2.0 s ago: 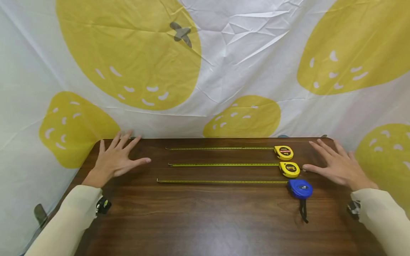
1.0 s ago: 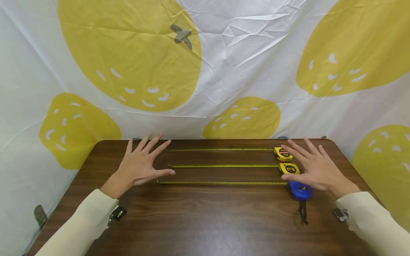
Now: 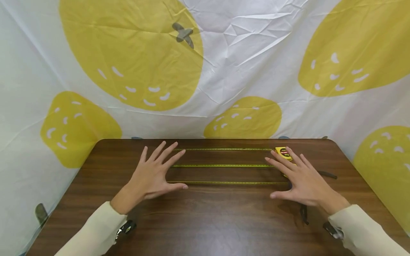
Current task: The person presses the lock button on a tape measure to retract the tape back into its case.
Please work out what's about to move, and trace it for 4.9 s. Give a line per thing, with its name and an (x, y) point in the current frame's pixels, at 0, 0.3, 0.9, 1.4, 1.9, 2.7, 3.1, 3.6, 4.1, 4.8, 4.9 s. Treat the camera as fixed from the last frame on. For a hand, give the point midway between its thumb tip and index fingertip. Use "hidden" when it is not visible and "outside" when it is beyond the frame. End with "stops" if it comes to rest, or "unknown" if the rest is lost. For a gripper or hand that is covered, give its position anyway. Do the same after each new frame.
left hand: (189, 165) (185, 167) (171, 170) (172, 174) (171, 175) (173, 177) (174, 178) (171, 179) (170, 179) (168, 177) (168, 177)
right hand: (266, 173) (271, 176) (289, 175) (296, 179) (292, 185) (290, 188) (289, 188) (287, 188) (286, 187) (289, 184) (289, 184)

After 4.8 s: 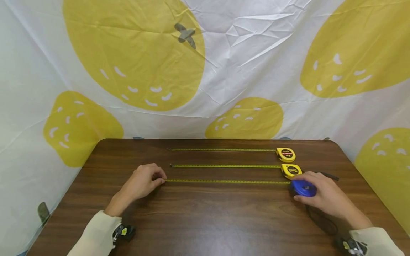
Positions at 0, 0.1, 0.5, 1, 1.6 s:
blue tape measure: (303, 188) (304, 187) (304, 183) (303, 176) (301, 168)
left hand: (169, 177) (169, 177) (167, 173) (166, 167) (166, 161)
right hand: (290, 185) (291, 185) (290, 181) (289, 174) (287, 166)

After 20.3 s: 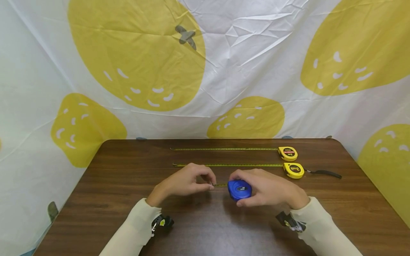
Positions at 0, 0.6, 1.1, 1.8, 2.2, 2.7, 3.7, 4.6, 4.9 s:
blue tape measure: (240, 189) (238, 191) (233, 192) (231, 194) (228, 193) (222, 192) (219, 195) stops
left hand: (216, 183) (217, 184) (218, 185) (217, 184) (217, 185) (213, 185) (194, 166) (179, 157) (179, 158)
right hand: (234, 188) (231, 189) (228, 191) (225, 191) (223, 191) (218, 189) (215, 192) (216, 191) (221, 182)

